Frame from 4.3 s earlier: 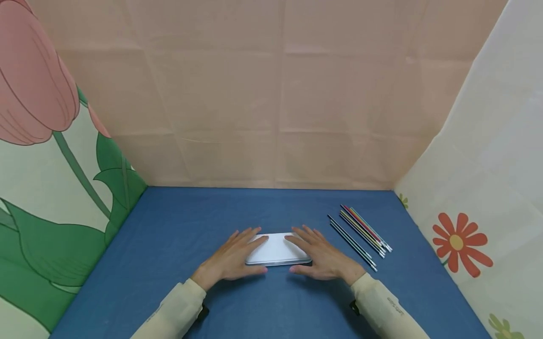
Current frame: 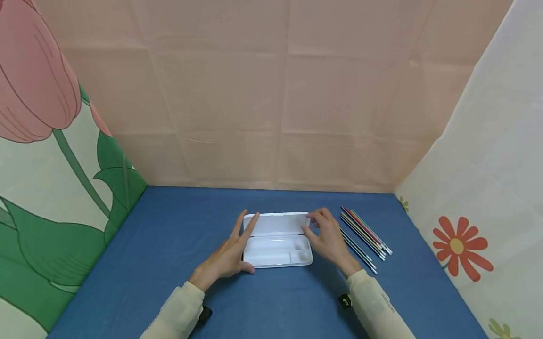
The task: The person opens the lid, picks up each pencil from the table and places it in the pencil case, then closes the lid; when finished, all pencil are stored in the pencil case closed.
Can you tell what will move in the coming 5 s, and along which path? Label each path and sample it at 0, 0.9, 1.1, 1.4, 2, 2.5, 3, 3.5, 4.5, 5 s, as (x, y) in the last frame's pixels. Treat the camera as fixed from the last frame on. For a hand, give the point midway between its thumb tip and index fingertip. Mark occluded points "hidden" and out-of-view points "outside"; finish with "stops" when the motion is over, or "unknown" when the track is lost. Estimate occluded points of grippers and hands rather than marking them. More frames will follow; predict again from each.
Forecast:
left hand: (254, 242) (251, 253) stops
right hand: (300, 223) (293, 246) (294, 247) (294, 248) (294, 249) (298, 248) (311, 244) (323, 241) (335, 243) (337, 245)

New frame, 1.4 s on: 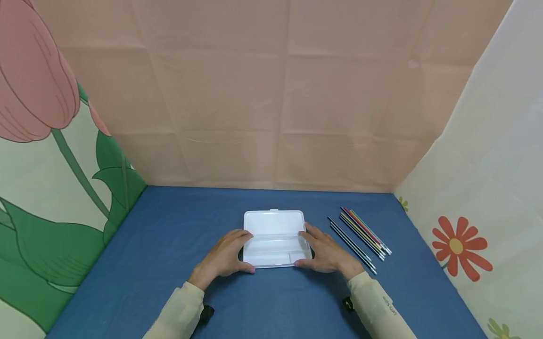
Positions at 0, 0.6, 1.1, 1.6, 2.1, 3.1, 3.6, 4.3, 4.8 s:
black pencil: (352, 249) (352, 249) (352, 249) (352, 249) (352, 249) (352, 249) (350, 247) (351, 254) (349, 261)
right hand: (294, 248) (294, 249) (298, 248) (310, 244) (323, 241) (335, 243) (337, 245) (339, 251) (339, 255)

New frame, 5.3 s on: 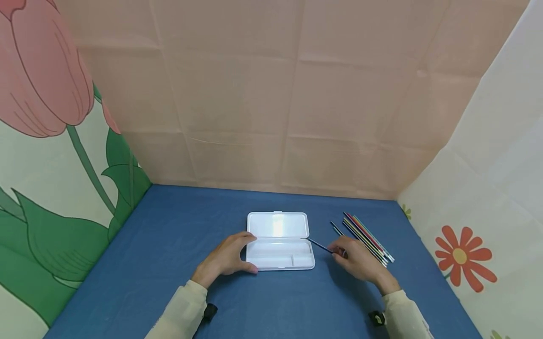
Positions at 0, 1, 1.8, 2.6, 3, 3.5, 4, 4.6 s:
black pencil: (336, 254) (291, 249) (278, 252) (278, 253) hidden hidden hidden hidden
right hand: (327, 253) (284, 250) (272, 251) (271, 252) (272, 254) (283, 251) (310, 246) (346, 252)

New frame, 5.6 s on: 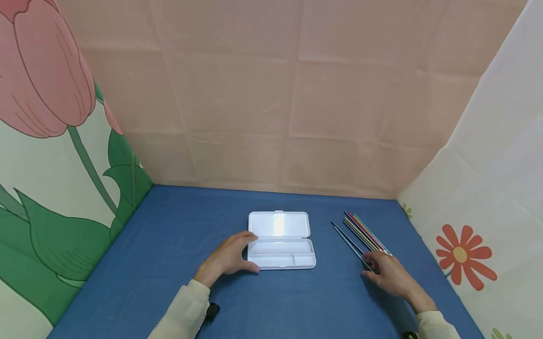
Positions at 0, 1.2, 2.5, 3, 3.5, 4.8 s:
teal green pencil: (355, 250) (344, 250) (293, 244) (281, 248) (279, 251) (279, 252)
right hand: (358, 265) (356, 263) (310, 247) (296, 246) (294, 248) (303, 243)

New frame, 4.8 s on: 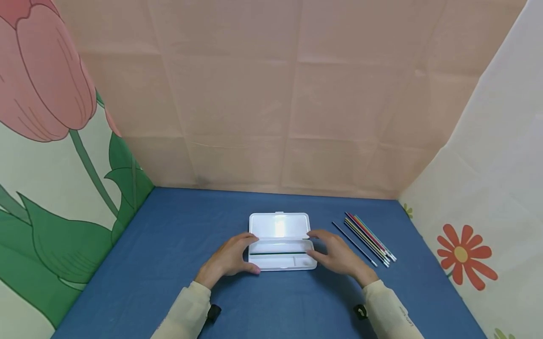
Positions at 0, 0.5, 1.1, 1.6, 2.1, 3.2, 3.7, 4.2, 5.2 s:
dark blue pencil: (354, 244) (354, 244) (354, 244) (354, 244) (354, 244) (352, 248) (348, 243) (339, 244) (314, 247)
right hand: (304, 244) (324, 246) (349, 249) (356, 251) (355, 254) (357, 256) (357, 254) (348, 253) (326, 250)

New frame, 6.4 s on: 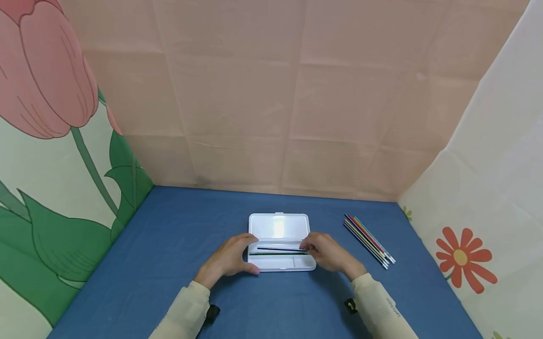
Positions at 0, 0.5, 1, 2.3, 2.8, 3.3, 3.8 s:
right hand: (301, 251) (294, 249) (292, 250) (292, 250) (297, 246) (316, 247) (340, 248)

